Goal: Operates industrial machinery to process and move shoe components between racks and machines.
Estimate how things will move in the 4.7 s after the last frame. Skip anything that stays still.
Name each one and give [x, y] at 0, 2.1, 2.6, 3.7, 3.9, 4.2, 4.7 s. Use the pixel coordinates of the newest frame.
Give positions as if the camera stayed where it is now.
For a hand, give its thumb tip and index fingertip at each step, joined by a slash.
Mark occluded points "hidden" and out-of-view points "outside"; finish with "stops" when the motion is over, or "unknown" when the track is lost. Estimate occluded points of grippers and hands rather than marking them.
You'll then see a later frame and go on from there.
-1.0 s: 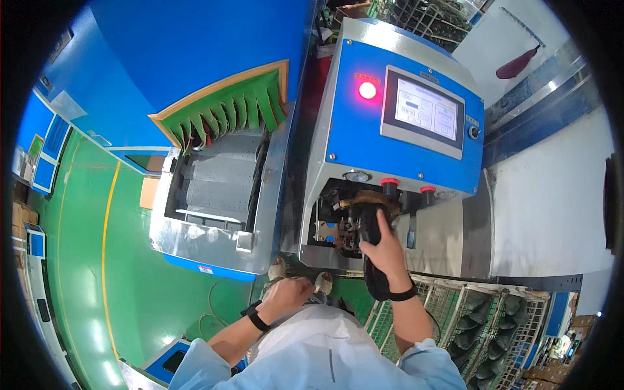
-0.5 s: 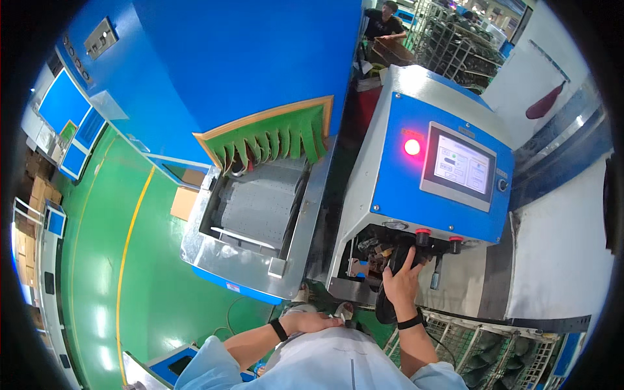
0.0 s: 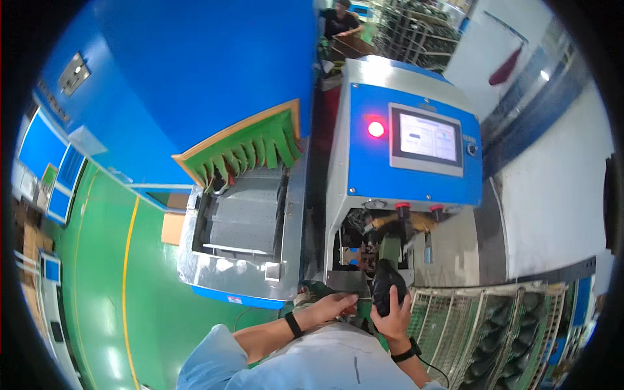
black sneaker with white trim: [388, 286] [383, 346] [291, 309] [218, 271] stops
black sneaker with white trim: [220, 181] [220, 181] [220, 181] [218, 190] [226, 197] [260, 214] [374, 293]
left hand: [354, 302]/[356, 303] [393, 341]/[389, 340] [276, 317]/[281, 315] [230, 193]/[216, 186] [231, 202]/[219, 198] [258, 224]/[254, 216] [346, 307]/[340, 288]
right hand: [376, 306]/[395, 285] outside [467, 379]/[466, 374] [375, 205]/[385, 183] [368, 205]/[379, 182] [357, 203]/[369, 181] [378, 276]/[358, 270]

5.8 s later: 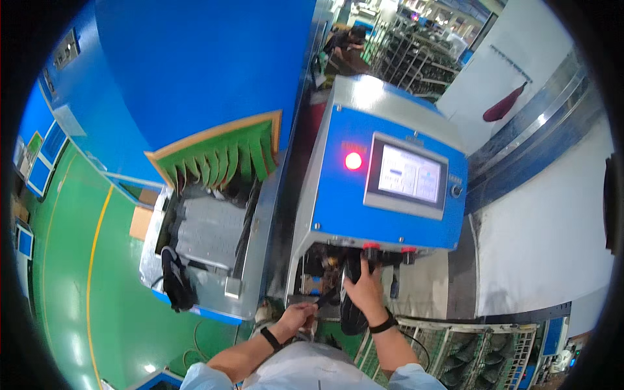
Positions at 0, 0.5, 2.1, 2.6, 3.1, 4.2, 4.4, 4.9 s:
black sneaker with white trim: [176, 280] [176, 280] hidden hidden hidden [162, 274] [158, 290] outside
black sneaker with white trim: [354, 292] [354, 292] [348, 368] [354, 372] [353, 377] [180, 273] [174, 289] outside
left hand: [314, 306]/[314, 314] [317, 308]/[318, 318] [335, 359]/[345, 351] [363, 359]/[352, 363] [347, 359]/[340, 361] [194, 301]/[187, 297] [191, 310]/[184, 308] outside
right hand: [346, 281]/[365, 255] [348, 288]/[376, 269] outside outside outside [385, 321]/[391, 307] [361, 312]/[365, 298] [311, 288]/[313, 276]

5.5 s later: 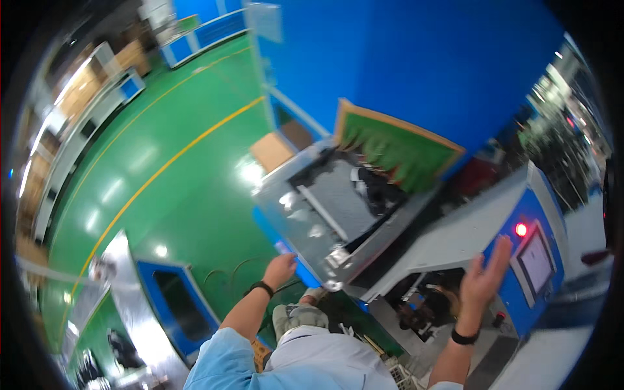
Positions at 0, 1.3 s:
pair of black sneakers: [372, 188] [360, 192]
left hand: [293, 263]/[292, 259] [359, 219]/[351, 210]
right hand: [483, 255]/[499, 240] [475, 268]/[485, 262]

